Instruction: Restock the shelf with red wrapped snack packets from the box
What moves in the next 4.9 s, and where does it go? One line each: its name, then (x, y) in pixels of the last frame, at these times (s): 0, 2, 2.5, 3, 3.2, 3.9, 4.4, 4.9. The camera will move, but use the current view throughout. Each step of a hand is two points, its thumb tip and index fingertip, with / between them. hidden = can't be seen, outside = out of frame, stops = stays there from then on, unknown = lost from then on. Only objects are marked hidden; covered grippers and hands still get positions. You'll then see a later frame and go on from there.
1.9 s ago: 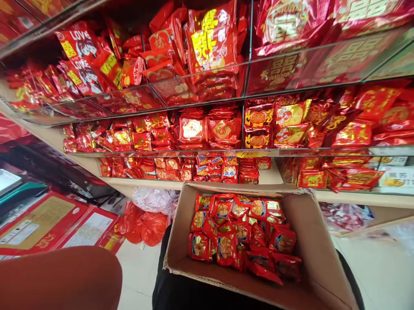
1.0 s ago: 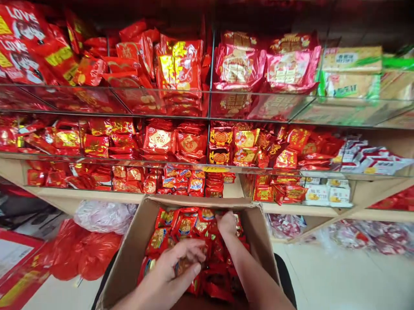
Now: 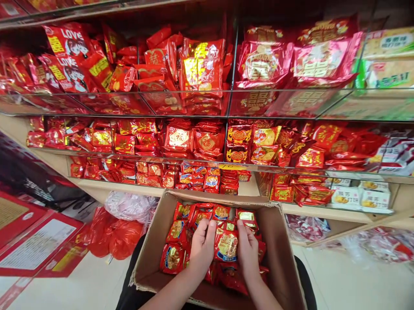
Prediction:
red snack packet: hidden hidden hidden hidden hidden (240, 243) (230, 246) (230, 249)
left hand: (215, 223)/(216, 234) (172, 207)/(170, 201) (174, 208)/(171, 203) (172, 208)/(171, 205) (171, 209)/(171, 206) (200, 232)/(200, 214) (219, 225)/(221, 240) (214, 226)/(215, 241)

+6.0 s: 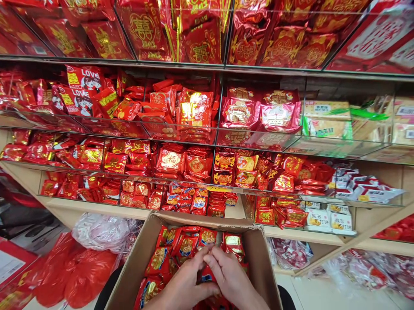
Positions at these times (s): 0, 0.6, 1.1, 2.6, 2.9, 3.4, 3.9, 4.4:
red snack packet: (207, 272) (212, 257) (252, 214) hidden hidden hidden hidden hidden
left hand: (215, 291)/(216, 253) (203, 246)/(201, 251) (152, 234)/(150, 228) (155, 241)/(154, 240) (153, 242)/(153, 240) (152, 245)/(152, 241) (176, 249)/(177, 231) (207, 248)/(196, 269)
right hand: (210, 255)/(211, 266) (219, 272)/(218, 261) (262, 225)/(257, 213) unknown

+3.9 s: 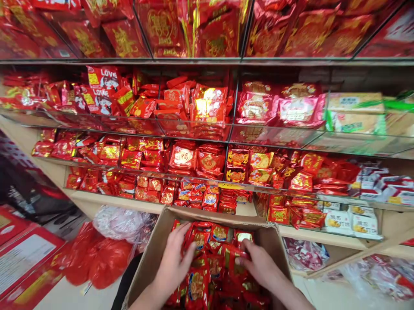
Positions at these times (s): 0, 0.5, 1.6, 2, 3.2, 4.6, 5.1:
red snack packet: hidden (220, 263) (229, 243) (217, 250) (263, 228) hidden hidden
left hand: (191, 243)/(191, 225) (221, 243)/(211, 262) (210, 227)/(215, 240) (208, 235)/(211, 224) (194, 234)/(193, 226) (170, 236)/(170, 232) (169, 236)/(170, 232)
right hand: (240, 258)/(239, 255) (229, 250)/(227, 250) (245, 240)/(241, 243) (232, 281)/(227, 262) (264, 242)/(278, 224) unknown

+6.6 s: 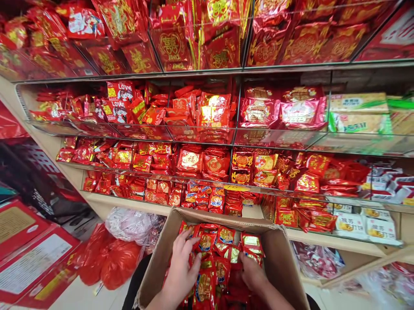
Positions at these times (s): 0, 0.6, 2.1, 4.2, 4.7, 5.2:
red snack packet: hidden (235, 259) (228, 262) (249, 203) stops
left hand: (196, 250)/(199, 237) (233, 248)/(228, 247) (212, 240)/(210, 239) (177, 225)/(171, 213) stops
right hand: (245, 269)/(239, 260) (245, 241)/(242, 250) (244, 245)/(243, 255) (251, 200)/(251, 203) (252, 201)/(252, 204) (254, 219)/(253, 215)

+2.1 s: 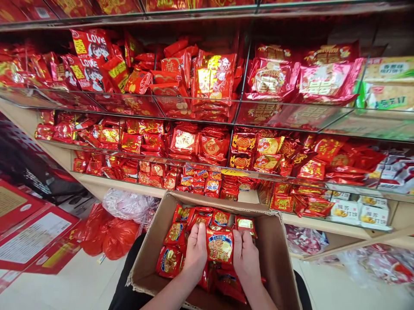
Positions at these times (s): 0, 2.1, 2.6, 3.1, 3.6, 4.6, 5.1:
red snack packet: (220, 246) (245, 189) stops
red snack packet: (221, 219) (221, 219) (221, 219) (221, 219) (218, 222) (217, 244) (217, 245)
left hand: (204, 225)/(202, 224) (169, 210)/(163, 198) (171, 209)/(164, 197) (171, 212)/(165, 198) (167, 214)/(162, 199) (206, 226)/(207, 237) (205, 224)/(206, 236)
right hand: (237, 232)/(236, 240) (246, 186)/(246, 189) (247, 187)/(247, 189) (249, 206)/(248, 201) (219, 217)/(223, 222) (230, 232)/(229, 242) (231, 230)/(224, 237)

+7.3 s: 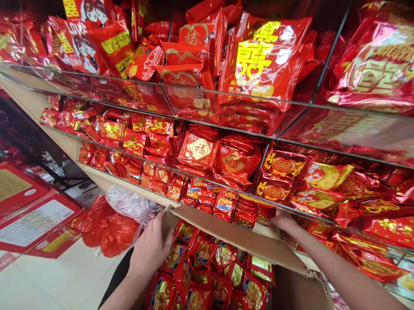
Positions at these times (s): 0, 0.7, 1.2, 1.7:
left hand: (170, 229)/(165, 212) (167, 230)/(164, 213) (166, 234)/(163, 214) (163, 236)/(161, 216)

